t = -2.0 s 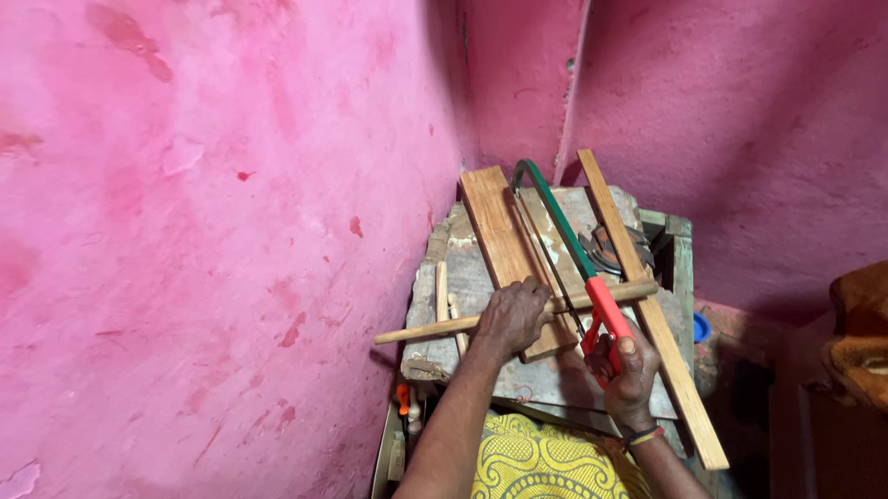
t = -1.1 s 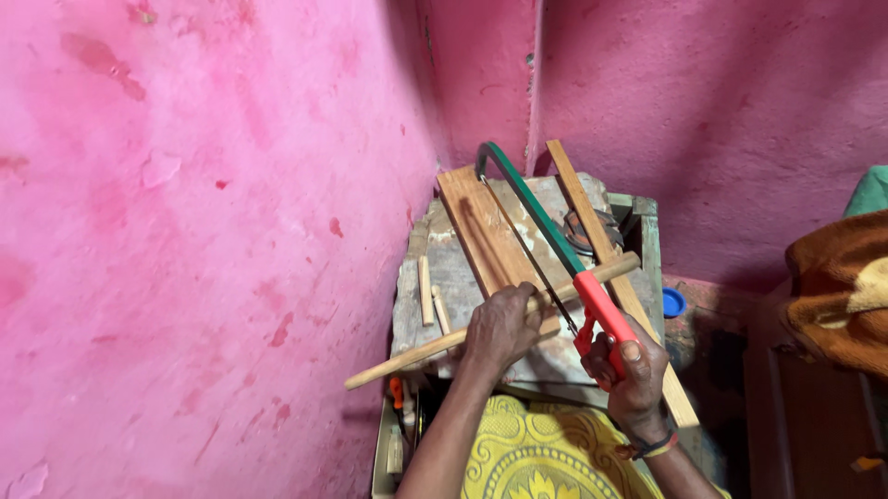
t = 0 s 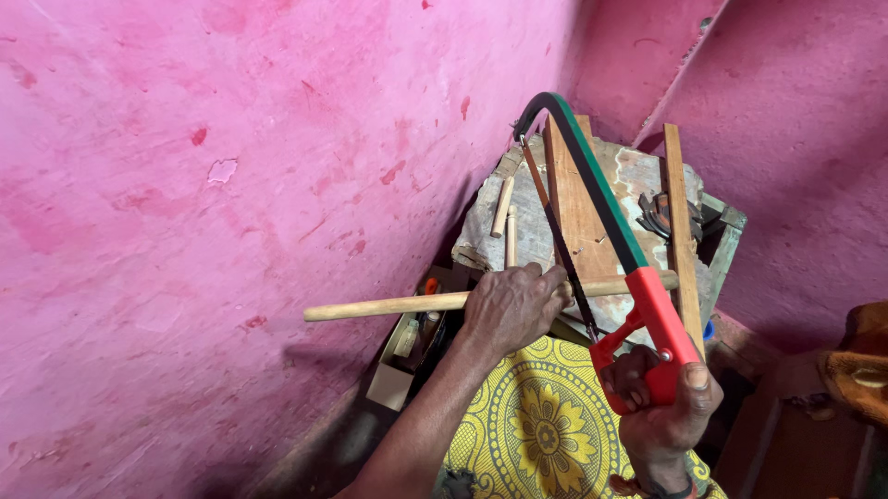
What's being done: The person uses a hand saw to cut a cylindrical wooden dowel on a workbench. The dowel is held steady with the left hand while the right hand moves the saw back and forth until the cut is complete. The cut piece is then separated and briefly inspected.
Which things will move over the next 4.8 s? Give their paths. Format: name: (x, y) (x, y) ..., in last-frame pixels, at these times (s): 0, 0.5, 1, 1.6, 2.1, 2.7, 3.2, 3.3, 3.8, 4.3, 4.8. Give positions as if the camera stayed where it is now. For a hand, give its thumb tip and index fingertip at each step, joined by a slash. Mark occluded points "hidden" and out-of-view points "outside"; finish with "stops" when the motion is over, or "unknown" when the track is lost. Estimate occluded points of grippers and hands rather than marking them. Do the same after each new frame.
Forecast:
hacksaw with green frame and red handle: (610, 249) (592, 240) (585, 247) (581, 235) (592, 251) (585, 238) (587, 232) (586, 235) (603, 248) (588, 233) (579, 222)
long round wooden dowel: (497, 298) (472, 286) (461, 279) (468, 281) (470, 283) (470, 285) (471, 280) (471, 282) (478, 279) (471, 276) (466, 275)
left hand: (562, 300)/(556, 277) (548, 285)/(538, 273) (528, 262)/(521, 260) (539, 277)/(528, 267) (543, 277)/(532, 266) (545, 280)/(538, 273) (548, 277)/(535, 272) (546, 278)/(542, 275) (553, 275)/(542, 267) (545, 270)/(536, 262) (538, 270)/(529, 261)
right hand: (703, 371)/(644, 320) (701, 349)/(633, 346) (707, 351)/(635, 358) (685, 334)/(627, 293) (710, 361)/(646, 338) (679, 340)/(627, 310) (692, 330)/(635, 301) (693, 332)/(630, 339) (711, 362)/(653, 332) (699, 324)/(627, 328) (686, 311)/(622, 319)

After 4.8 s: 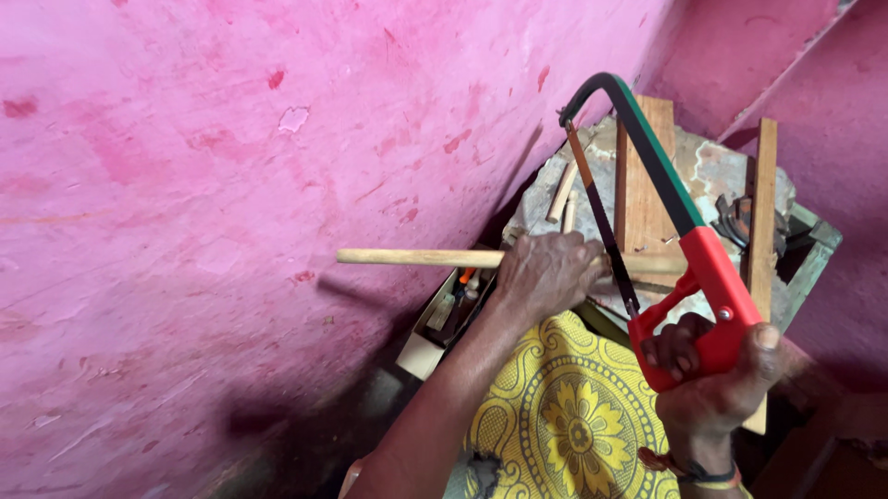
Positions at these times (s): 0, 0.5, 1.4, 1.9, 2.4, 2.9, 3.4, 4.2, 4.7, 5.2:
hacksaw with green frame and red handle: (660, 222) (676, 236) (678, 262) (674, 232) (652, 246) (615, 270) (608, 278) (624, 275) (712, 273) (668, 252)
long round wooden dowel: (520, 261) (523, 269) (522, 266) (530, 268) (525, 270) (514, 293) (522, 296) (513, 295) (561, 298) (536, 273)
left hand: (600, 267)/(591, 256) (615, 285)/(610, 269) (606, 273)/(596, 263) (613, 277)/(605, 268) (606, 270)/(593, 260) (599, 291)/(558, 290) (603, 288)/(569, 284) (593, 292)/(564, 296) (659, 286)/(617, 300) (595, 269)/(581, 255)
right hand: (776, 336)/(690, 334) (790, 362)/(700, 336) (809, 409)/(719, 369) (783, 368)/(695, 345) (749, 378)/(674, 357) (691, 409)/(638, 341) (748, 362)/(775, 362) (686, 328)/(659, 300) (751, 337)/(759, 289) (709, 334)/(727, 272)

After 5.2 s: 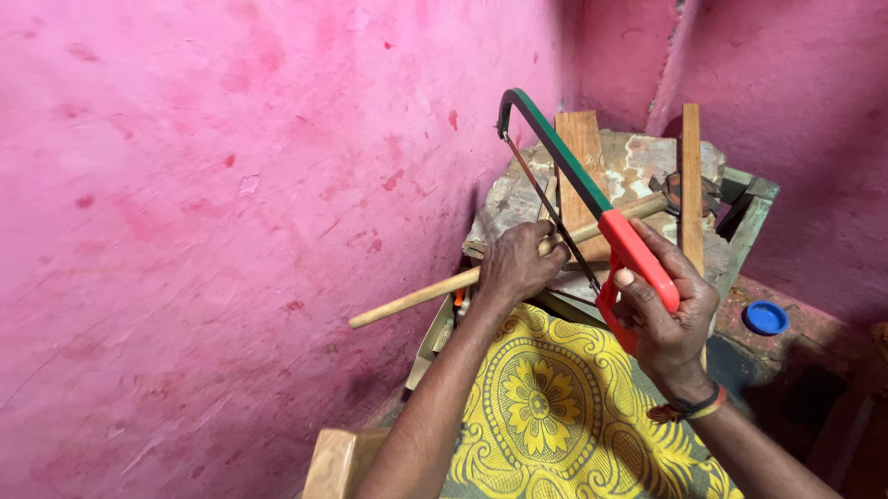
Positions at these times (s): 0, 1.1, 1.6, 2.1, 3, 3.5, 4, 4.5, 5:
hacksaw with green frame and red handle: (583, 215) (550, 330) hidden hidden (550, 221) (551, 226) (585, 243) (709, 238) (721, 193)
long round wooden dowel: (513, 261) (434, 267) hidden hidden (461, 267) (467, 268) (523, 267) (609, 253) (647, 229)
left hand: (560, 249)/(551, 240) (498, 260)/(491, 239) unknown
right hand: (623, 272)/(636, 223) (428, 269)/(429, 258) (411, 243)/(413, 239) (403, 250)/(403, 250) (606, 326)/(606, 340) (612, 322)/(607, 343) (636, 326)/(652, 277) (751, 298)/(765, 269) (758, 250)/(772, 222)

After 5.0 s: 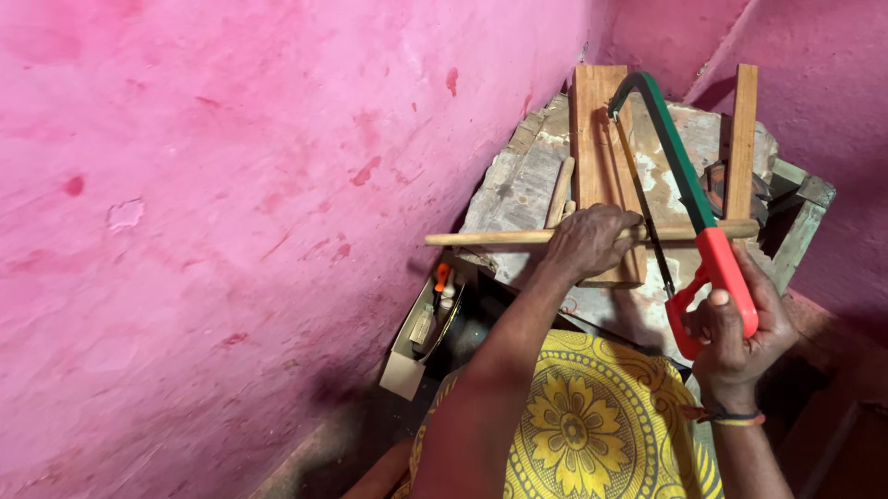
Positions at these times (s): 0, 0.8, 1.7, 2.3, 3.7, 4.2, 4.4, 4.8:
hacksaw with green frame and red handle: (680, 215) (673, 204) (653, 198) (655, 197) (653, 215) (632, 216) (631, 214) (626, 209)
long round wooden dowel: (594, 234) (587, 224) (585, 223) (574, 219) (575, 226) (557, 226) stops
left hand: (631, 242)/(637, 228) (630, 237)/(629, 220) (611, 233)/(614, 211) (622, 225)/(614, 212) (619, 227)/(613, 219) (604, 231)/(596, 220) stops
right hand: (722, 291)/(735, 250) (708, 276)/(721, 240) (683, 259)/(691, 225) (682, 260)/(676, 224) (692, 260)/(671, 261) (659, 271)/(647, 246) (658, 266)/(646, 241) (648, 262)/(638, 243)

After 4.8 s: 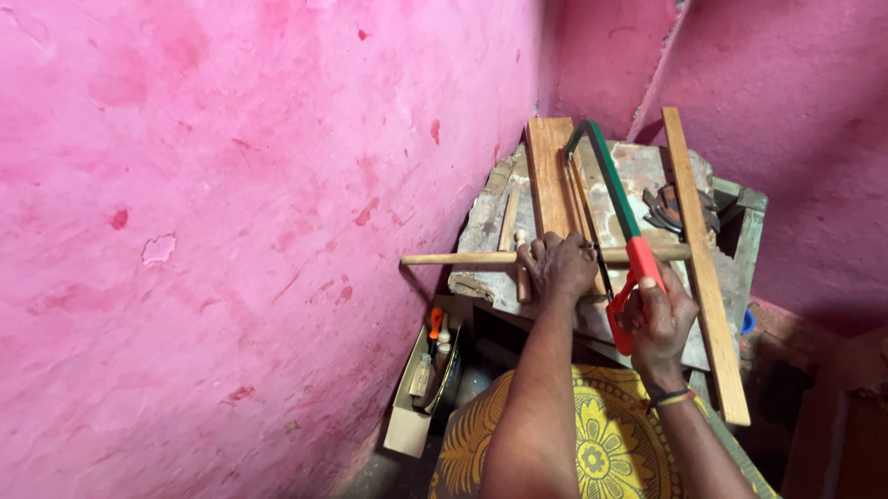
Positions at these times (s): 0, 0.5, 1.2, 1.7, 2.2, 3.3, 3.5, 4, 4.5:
hacksaw with green frame and red handle: (617, 231) (622, 227) (630, 226) (641, 229) (641, 225) (633, 229) (627, 226) (630, 222) (644, 256)
left hand: (592, 256)/(586, 252) (589, 264)/(588, 252) (599, 258)/(591, 249) (588, 272)/(578, 244) (576, 268)/(587, 246) (595, 266)/(592, 247) (595, 266)/(591, 250) (594, 264)/(590, 244) (600, 271)/(591, 252)
right hand: (648, 279)/(633, 263) (657, 279)/(644, 256) (673, 277)/(657, 254) (687, 278)/(671, 255) (681, 280)/(667, 257) (671, 280)/(658, 257) (663, 274)/(649, 254) (669, 271)/(652, 254) (697, 311)/(686, 281)

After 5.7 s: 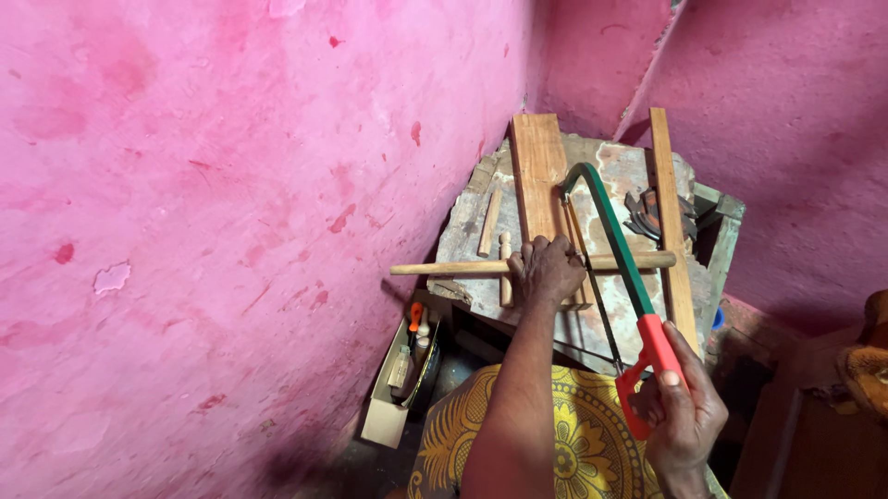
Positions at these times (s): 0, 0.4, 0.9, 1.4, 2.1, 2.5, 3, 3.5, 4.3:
hacksaw with green frame and red handle: (624, 291) (611, 255) (607, 237) (609, 235) (610, 234) (615, 249) (621, 263) (623, 274) (616, 251)
right hand: (665, 364)/(667, 323) (646, 316)/(648, 281) (637, 292)/(638, 258) (640, 290)/(641, 257) (639, 287)/(639, 255) (650, 308)/(651, 272) (657, 330)/(658, 293) (659, 338)/(659, 299) (646, 310)/(647, 275)

